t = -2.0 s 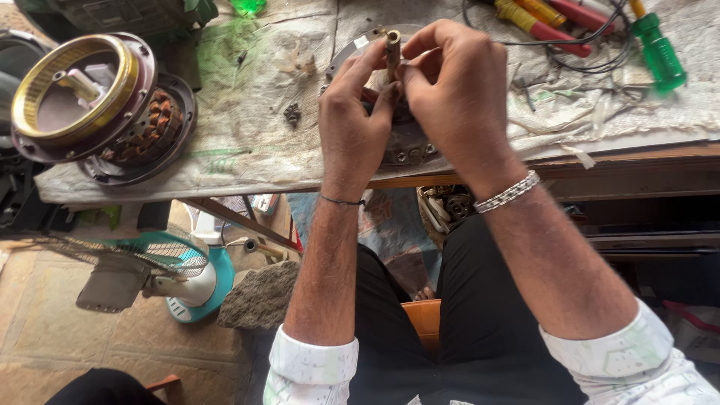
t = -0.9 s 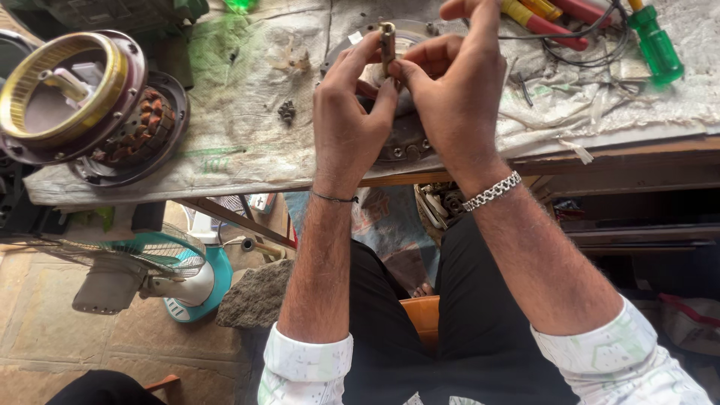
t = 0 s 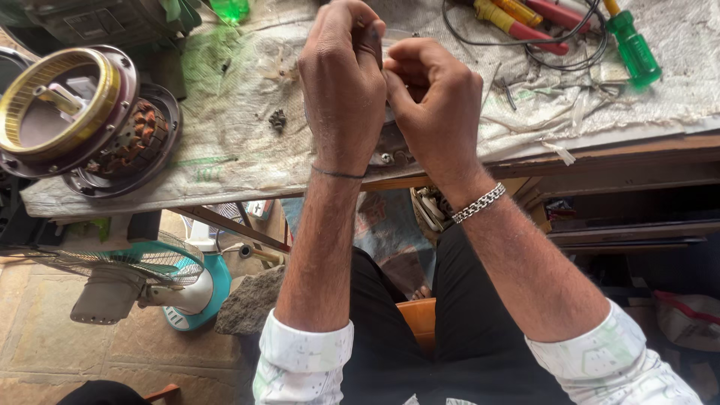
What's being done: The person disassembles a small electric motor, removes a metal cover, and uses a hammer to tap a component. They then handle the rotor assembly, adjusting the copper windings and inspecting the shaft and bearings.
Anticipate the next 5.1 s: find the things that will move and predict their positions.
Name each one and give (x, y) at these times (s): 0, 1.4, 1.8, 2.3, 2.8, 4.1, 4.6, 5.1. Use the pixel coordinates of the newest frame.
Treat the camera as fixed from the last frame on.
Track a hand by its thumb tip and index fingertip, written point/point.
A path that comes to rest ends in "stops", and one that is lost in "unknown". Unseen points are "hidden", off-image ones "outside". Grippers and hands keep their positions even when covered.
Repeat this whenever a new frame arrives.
left hand: (375, 18)/(369, 28) (358, 96)/(353, 82) (352, 93)/(359, 87) (366, 81)/(362, 89) (380, 37)/(384, 14) (380, 36)/(380, 16) (381, 42)/(379, 18) (376, 46)/(377, 18)
right hand: (386, 66)/(390, 47) (363, 104)/(365, 92) (361, 106)/(369, 96) (374, 91)/(375, 87) (399, 67)/(402, 68) (384, 64)/(387, 69) (387, 58)/(386, 49) (382, 77)/(405, 45)

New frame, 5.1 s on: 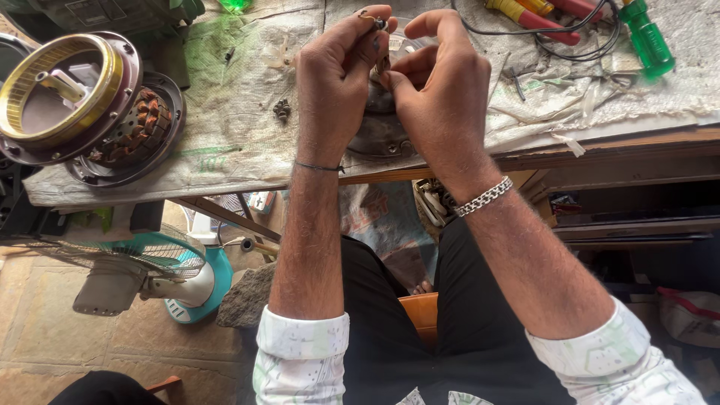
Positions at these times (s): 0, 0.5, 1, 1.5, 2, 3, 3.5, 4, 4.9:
left hand: (380, 36)/(382, 8) (371, 38)/(379, 10) (376, 44)/(379, 14) (375, 43)/(380, 13) (372, 43)/(377, 13) (371, 41)/(378, 12) (373, 39)/(375, 4) (374, 41)/(376, 4) (375, 27)/(375, 24)
right hand: (386, 68)/(410, 34) (377, 72)/(394, 69) (391, 68)/(397, 58) (393, 70)/(399, 53) (388, 63)/(396, 53) (382, 59)/(399, 43) (386, 58)/(415, 29) (388, 57)/(424, 27) (386, 58)/(430, 23)

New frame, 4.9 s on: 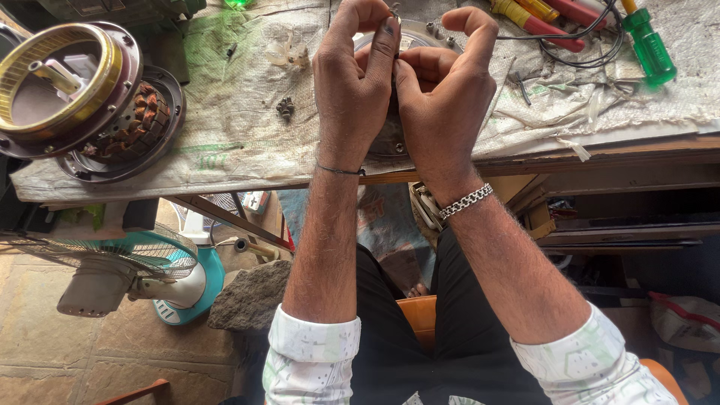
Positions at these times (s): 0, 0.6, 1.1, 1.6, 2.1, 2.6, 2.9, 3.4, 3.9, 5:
left hand: (392, 23)/(391, 21) (380, 10)/(382, 7) (396, 3)/(393, 4) outside/(385, 5) outside/(383, 13) (381, 3)/(381, 7) (381, 2)/(381, 5) outside outside/(386, 1) (403, 0)/outside
right hand: (400, 56)/(448, 22) (403, 51)/(424, 31) (395, 46)/(402, 31) (405, 54)/(402, 30) (405, 55)/(401, 34) (406, 57)/(402, 37) stops

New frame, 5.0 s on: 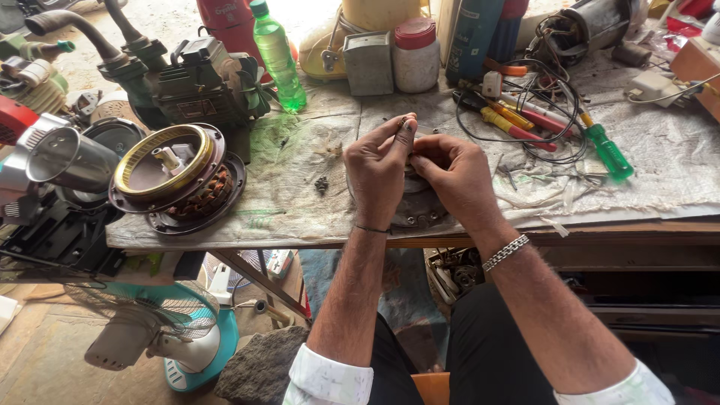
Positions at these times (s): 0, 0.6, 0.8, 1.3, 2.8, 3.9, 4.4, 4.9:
left hand: (409, 124)/(406, 114) (416, 142)/(410, 120) (403, 146)/(403, 117) (404, 145)/(389, 119) (404, 143)/(387, 119) (398, 148)/(385, 116) (400, 143)/(384, 113) (400, 140)/(386, 110)
right hand: (414, 159)/(410, 146) (419, 151)/(417, 125) (404, 144)/(394, 127) (402, 132)/(394, 122) (401, 136)/(387, 122) (407, 139)/(390, 130) (403, 153)/(392, 129) (594, 107)/(602, 94)

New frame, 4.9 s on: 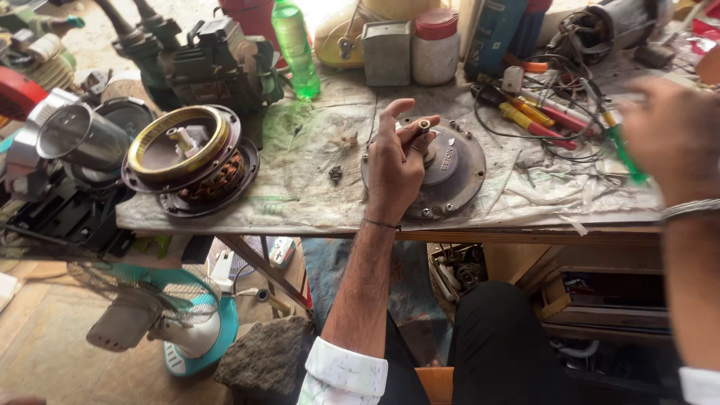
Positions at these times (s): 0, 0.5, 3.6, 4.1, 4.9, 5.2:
round metal motor cover: (432, 166) (432, 166) (432, 166) (432, 166) (421, 126) (413, 117)
hammer with wooden handle: hidden hidden hidden (534, 144) (661, 213) (497, 177)
left hand: (423, 133)/(412, 100) (426, 136)/(414, 104) (441, 146)/(374, 126) (442, 148)/(387, 140) (443, 125)/(390, 78) (439, 121)/(390, 73)
right hand: (622, 107)/(632, 94) (669, 134)/(682, 122) unknown

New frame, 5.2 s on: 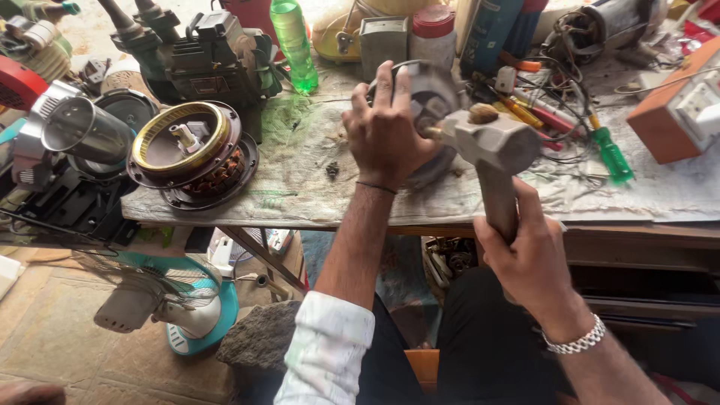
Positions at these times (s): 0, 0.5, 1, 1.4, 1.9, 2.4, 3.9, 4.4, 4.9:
round metal motor cover: (414, 121) (414, 124) (418, 123) (421, 123) (424, 124) (425, 133) (434, 156) (434, 135) (426, 81)
hammer with wooden handle: (495, 180) (552, 183) (602, 231) (524, 196) (628, 221) (654, 220) (567, 125) stops
left hand: (440, 123)/(392, 76) (428, 120)/(385, 81) (431, 116)/(387, 76) (440, 119)/(396, 79) (444, 118)/(399, 83) (454, 122)/(404, 92) (447, 141)/(408, 125) (426, 95)/(389, 105) (362, 88)/(366, 66)
right hand: (483, 229)/(502, 197) (510, 226)/(527, 191) (528, 249)/(522, 210) (498, 241)/(512, 214) (521, 241)/(542, 210) (516, 244)/(534, 210) (488, 158)/(511, 132) (470, 85)/(469, 126) (512, 13)/(498, 35)

